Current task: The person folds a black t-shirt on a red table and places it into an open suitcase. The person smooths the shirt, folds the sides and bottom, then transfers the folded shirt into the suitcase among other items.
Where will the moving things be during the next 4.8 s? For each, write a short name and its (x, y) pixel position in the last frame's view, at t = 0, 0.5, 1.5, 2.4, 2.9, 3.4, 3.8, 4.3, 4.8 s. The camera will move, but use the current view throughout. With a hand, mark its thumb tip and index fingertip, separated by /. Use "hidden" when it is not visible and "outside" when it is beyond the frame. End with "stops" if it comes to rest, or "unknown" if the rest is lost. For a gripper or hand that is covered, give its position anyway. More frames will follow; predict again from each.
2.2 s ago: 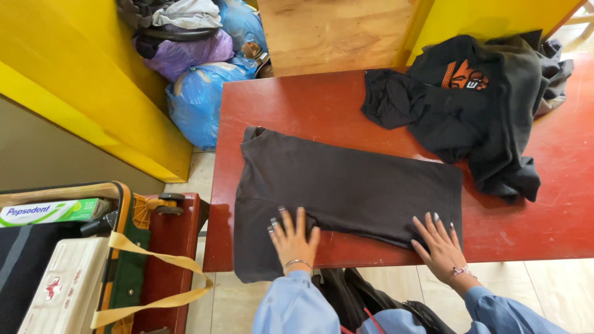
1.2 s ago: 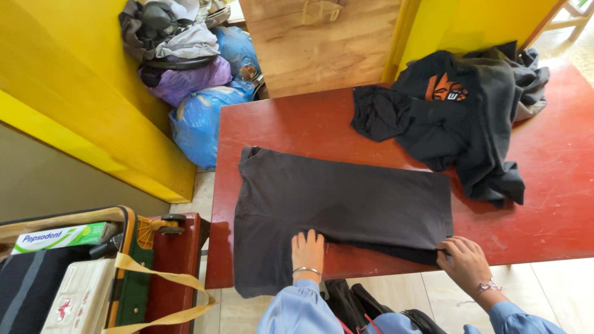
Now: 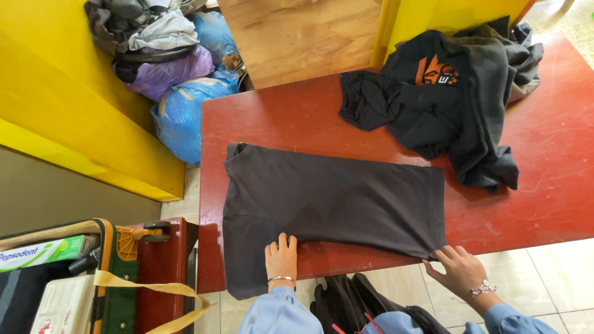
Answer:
black zip-neck t-shirt: (327, 202) (328, 196) (324, 186) (336, 169) (346, 61) (328, 182) (331, 188) (334, 188) (339, 197)
left hand: (288, 248)/(291, 237) (290, 227)/(292, 218) (270, 155)/(277, 138) (262, 136)/(263, 130) (243, 41)/(247, 29) (250, 204)/(252, 198) (258, 202)/(257, 201) (312, 147)/(310, 145) (317, 130)/(311, 128)
right hand: (430, 262)/(436, 256) (395, 225)/(396, 209) (409, 175)/(404, 154) (425, 145)/(437, 138) (485, 80)/(483, 76) (432, 219)/(426, 204) (431, 226)/(434, 215) (377, 175)/(376, 155) (389, 154)/(395, 138)

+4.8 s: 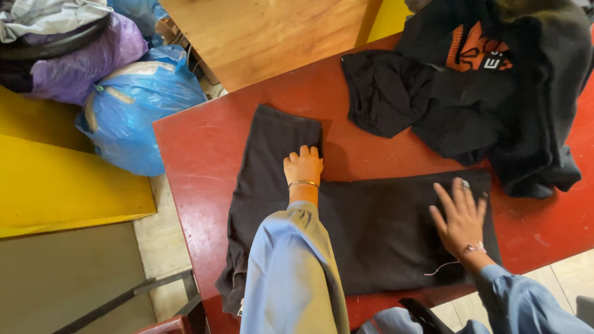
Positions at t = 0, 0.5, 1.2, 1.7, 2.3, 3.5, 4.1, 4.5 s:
left hand: (320, 161)/(311, 156) (319, 153)/(315, 154) (292, 140)/(277, 124) (290, 169)/(277, 147) (337, 247)/(332, 219) (322, 291)/(316, 268) (328, 326)/(319, 303) outside/(305, 325)
right hand: (433, 209)/(439, 185) (410, 207)/(412, 181) (409, 206)/(411, 180) (411, 203)/(413, 178) (407, 206)/(410, 182) (419, 297)/(418, 269) outside/(461, 308) outside/(492, 305)

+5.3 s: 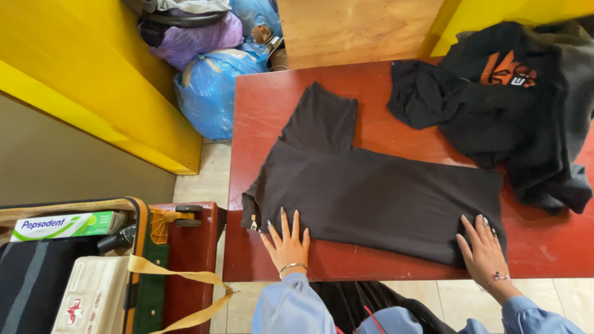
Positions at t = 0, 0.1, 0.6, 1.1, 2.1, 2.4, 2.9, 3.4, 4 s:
left hand: (305, 230)/(295, 212) (298, 225)/(289, 210) (290, 215)/(290, 198) (287, 187)/(280, 176) (304, 183)/(298, 161) (303, 182)/(298, 159) stops
right hand: (458, 237)/(465, 216) (449, 233)/(459, 212) (396, 234)/(400, 211) (377, 210)/(377, 194) (312, 173)/(302, 153) (319, 163)/(311, 141) (318, 154)/(306, 138) (322, 158)/(308, 145) (327, 162)/(315, 147)

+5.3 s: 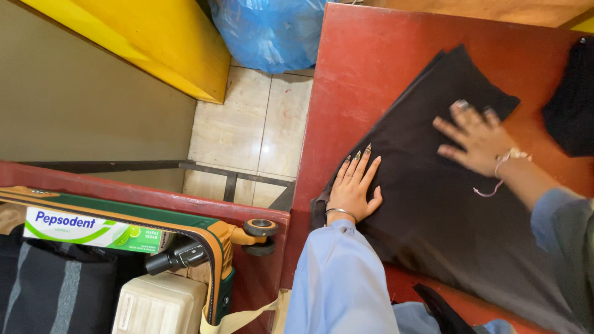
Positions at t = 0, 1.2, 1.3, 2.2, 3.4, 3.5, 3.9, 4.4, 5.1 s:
right hand: (442, 151)/(433, 119) (436, 119)/(438, 89) (431, 122)/(432, 89) (458, 136)/(452, 106) (437, 124)/(437, 96) (434, 127)/(435, 96) (416, 165)/(404, 133) (423, 157)/(409, 136) (456, 107)/(478, 78)

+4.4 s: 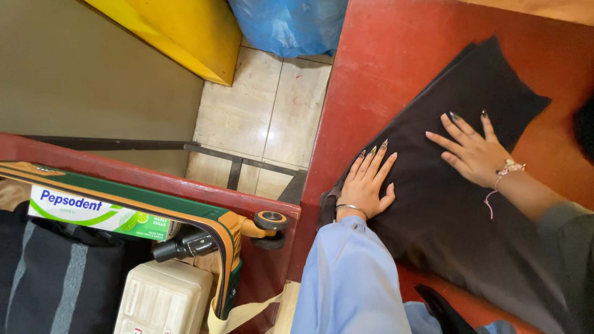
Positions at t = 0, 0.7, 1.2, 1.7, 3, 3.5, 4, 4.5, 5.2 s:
black zip-neck t-shirt: (481, 212) (481, 212) (481, 210) (487, 207) (509, 241) (501, 237) (490, 232) stops
left hand: (391, 185)/(395, 153) (391, 183)/(393, 151) (391, 183)/(394, 151) (394, 181)/(396, 149) (387, 154)/(381, 144) (384, 160)/(366, 147) (372, 171)/(371, 151) (394, 191)/(398, 163) (389, 194)/(385, 170)
right hand: (441, 159)/(429, 136) (479, 108)/(507, 78) (487, 115)/(528, 92) (487, 105)/(523, 87) (445, 181)/(444, 164) (418, 217)/(416, 207) (428, 223)/(434, 200) (544, 241)/(577, 223) (586, 271)/outside

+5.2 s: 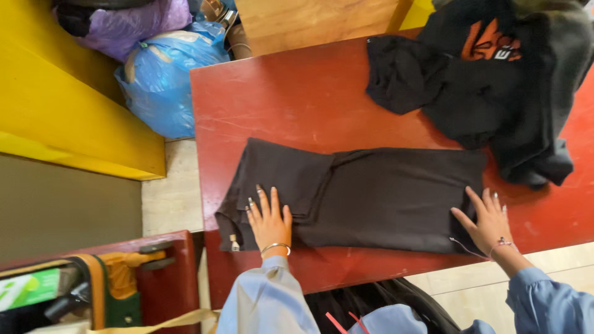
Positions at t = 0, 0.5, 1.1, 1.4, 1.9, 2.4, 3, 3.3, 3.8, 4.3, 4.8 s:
black zip-neck t-shirt: (357, 199) (357, 199) (353, 213) (351, 208) (317, 134) (291, 134) (301, 155) (299, 183) (325, 204) (335, 253) (337, 257)
left hand: (285, 206)/(272, 188) (300, 231)/(287, 207) (280, 193)/(275, 178) (295, 195)/(286, 171) (259, 175)/(239, 166) (237, 178)/(222, 174) (235, 198)/(222, 189) (238, 225)/(221, 217) (277, 253)/(255, 238) (287, 300)/(275, 291) (288, 277)/(295, 268)
right hand: (454, 212)/(469, 186) (452, 217)/(471, 223) (444, 190)/(448, 195) (442, 157)/(445, 150) (405, 50)/(425, 38) (337, 149)/(344, 160) (300, 222)/(314, 224) (309, 244)/(316, 245) (362, 249)/(368, 249) (388, 331)/(389, 313) (420, 288)/(407, 273)

